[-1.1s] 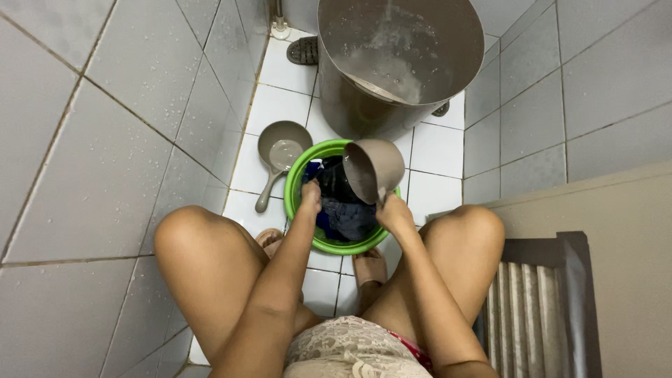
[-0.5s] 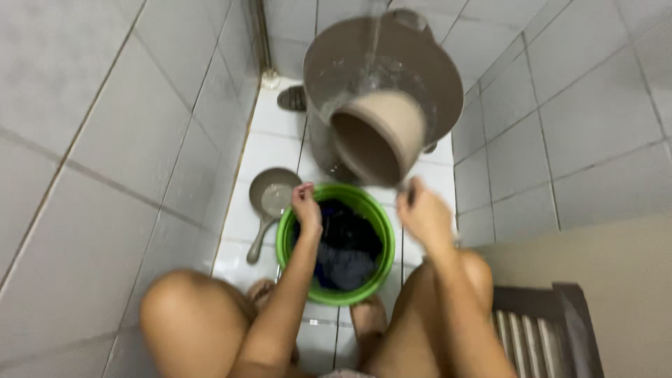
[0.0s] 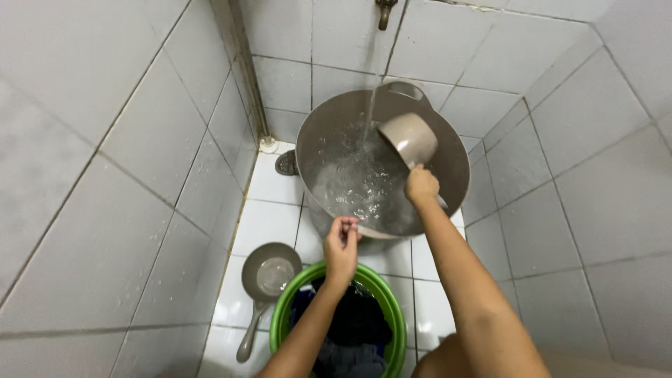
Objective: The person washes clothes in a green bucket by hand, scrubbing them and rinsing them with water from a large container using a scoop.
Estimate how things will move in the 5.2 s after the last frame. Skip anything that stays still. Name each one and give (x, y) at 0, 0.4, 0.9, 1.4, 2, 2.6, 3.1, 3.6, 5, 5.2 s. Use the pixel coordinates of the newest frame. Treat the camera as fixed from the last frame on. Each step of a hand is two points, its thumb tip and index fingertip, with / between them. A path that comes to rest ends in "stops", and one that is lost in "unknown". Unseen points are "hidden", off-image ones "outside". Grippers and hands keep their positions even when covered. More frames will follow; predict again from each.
taupe plastic water scoop: (408, 141) (384, 170) (404, 145) (355, 285) (362, 342) (352, 329) (372, 247) (410, 139) (366, 286) (351, 326)
left hand: (355, 225)/(357, 223) (356, 230)/(354, 224) (352, 247)/(344, 237) (315, 295)/(317, 288) (294, 331)/(296, 334) (304, 332)/(309, 331) (320, 284)/(316, 277) (370, 213)/(368, 201) (308, 287)/(306, 279) (305, 302)/(311, 296)
right hand: (414, 178)/(419, 172) (401, 187)/(395, 194) (431, 186)/(419, 192) (402, 350)/(389, 358) outside/(384, 377) outside (407, 323)/(418, 313) (418, 170)/(423, 168) (420, 353)/(405, 358) outside

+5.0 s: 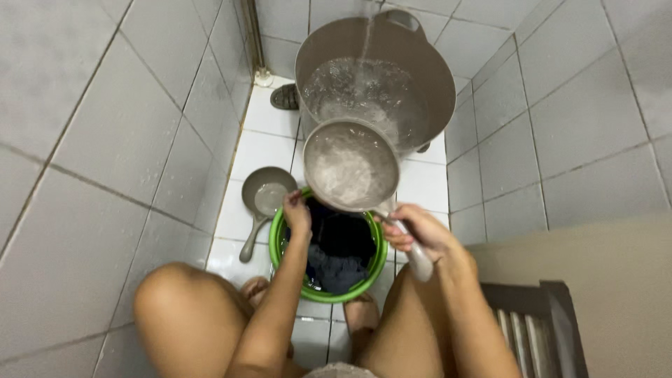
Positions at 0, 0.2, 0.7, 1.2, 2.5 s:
taupe plastic water scoop: (352, 168) (338, 208) (347, 235) (343, 227) (395, 82)
left hand: (301, 194)/(300, 189) (298, 210)/(303, 207) (292, 233)/(296, 233) (296, 236)/(302, 234) (329, 139)/(313, 124)
right hand: (392, 217)/(380, 222) (373, 249)/(366, 252) (366, 266)/(366, 265) (355, 268)/(361, 261) (399, 105)/(401, 104)

